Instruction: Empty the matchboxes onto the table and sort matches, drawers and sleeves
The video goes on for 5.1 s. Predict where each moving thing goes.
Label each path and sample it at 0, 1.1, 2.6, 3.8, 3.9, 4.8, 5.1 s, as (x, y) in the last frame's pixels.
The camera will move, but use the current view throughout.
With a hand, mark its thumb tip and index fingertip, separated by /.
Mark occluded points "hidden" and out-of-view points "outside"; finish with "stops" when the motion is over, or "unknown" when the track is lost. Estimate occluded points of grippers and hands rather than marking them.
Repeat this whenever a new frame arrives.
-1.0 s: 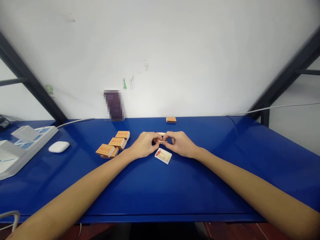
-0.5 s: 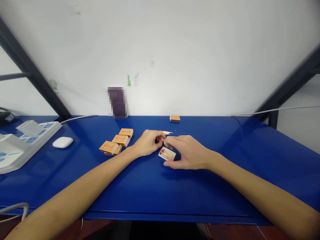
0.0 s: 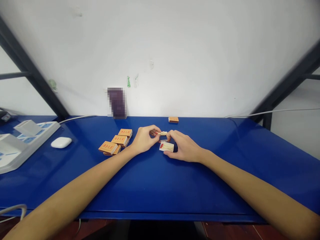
small bunch of red-tipped matches: (162, 133) (165, 144) hidden hidden hidden hidden hidden
left hand: (160, 136)/(162, 135) (164, 146)/(166, 147) (158, 143)/(167, 146) (159, 137)/(167, 136) stops
right hand: (166, 152)/(170, 143) (168, 152)/(164, 139) (167, 154)/(164, 141) (169, 138)/(165, 136) (170, 138)/(166, 139) (169, 140)/(166, 142) (169, 141)/(166, 142)

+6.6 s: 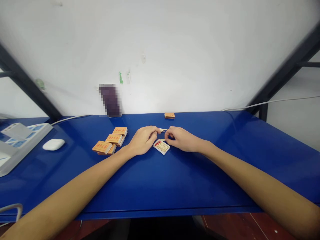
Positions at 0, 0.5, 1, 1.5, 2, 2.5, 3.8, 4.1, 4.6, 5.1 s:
white matchbox drawer with matches: (162, 147) (162, 147) (167, 147) (167, 142) (166, 140) (164, 135) (162, 131) (162, 134) (163, 135) (160, 135)
a few red-tipped matches: (163, 139) (166, 135) (170, 125) (170, 128) (165, 138) hidden hidden hidden hidden hidden
single red-tipped match: hidden hidden hidden (167, 135) hidden hidden (169, 129) (168, 126) (162, 131) hidden
left hand: (156, 132)/(161, 135) (157, 145)/(164, 142) (159, 148)/(166, 144) (163, 147)/(167, 136) (163, 145)/(166, 134) (161, 140)/(164, 131) (159, 137)/(159, 121) (160, 139)/(161, 129) (161, 140)/(163, 131) (159, 139)/(161, 132)
right hand: (167, 140)/(168, 142) (168, 136)/(170, 138) (172, 129)/(174, 130) (172, 130)/(173, 132) (170, 141)/(170, 142) (171, 132)/(170, 132) (171, 129)/(173, 132) (170, 126)/(172, 129) (166, 134)/(167, 136) (170, 134)/(171, 134)

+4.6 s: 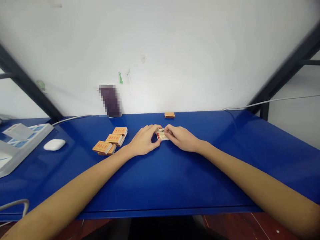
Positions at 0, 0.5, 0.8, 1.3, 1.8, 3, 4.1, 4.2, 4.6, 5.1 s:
white matchbox drawer with matches: (163, 135) (160, 135) (159, 133) (159, 133) (158, 134) (165, 144) stops
left hand: (160, 140)/(163, 131) (159, 139)/(161, 132) (158, 137)/(160, 131) (158, 138)/(159, 132) (158, 138)/(159, 132) (162, 148)/(167, 139) unknown
right hand: (166, 134)/(166, 136) (170, 134)/(171, 134) (169, 140)/(173, 140) (165, 142)/(176, 141) (174, 152)/(185, 145) (175, 122)/(180, 127) (168, 128)/(174, 134) (168, 129)/(173, 135) (169, 132)/(160, 128) (165, 133)/(156, 128)

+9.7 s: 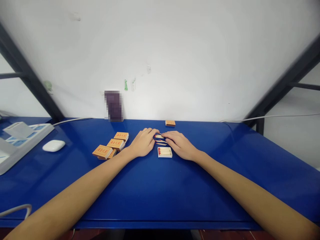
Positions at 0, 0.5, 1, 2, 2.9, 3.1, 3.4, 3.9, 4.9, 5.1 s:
left hand: (153, 139)/(159, 135) (154, 139)/(160, 135) (154, 140)/(160, 134) (153, 140)/(160, 135) (153, 140)/(160, 136) (153, 140)/(160, 136) (158, 141)/(162, 135) stops
right hand: (166, 139)/(159, 137) (166, 139)/(159, 136) (165, 140)/(159, 136) (165, 140)/(158, 137) (165, 141)/(159, 135) (165, 141)/(160, 135) (165, 141)/(160, 135) (166, 140)/(159, 134) (171, 143)/(170, 144) (171, 142)/(172, 148)

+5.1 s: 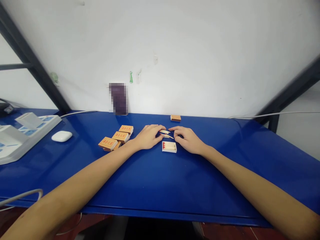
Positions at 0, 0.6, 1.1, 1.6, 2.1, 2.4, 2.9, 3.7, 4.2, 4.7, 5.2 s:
right hand: (176, 136)/(177, 142) (174, 138)/(177, 145) (175, 136)/(170, 139) (174, 134)/(168, 135) (173, 135)/(166, 136) (172, 136)/(165, 130) (174, 136)/(168, 135) (171, 136)/(169, 138) (171, 135)/(168, 136) (170, 136)/(167, 135) (168, 137)/(166, 137)

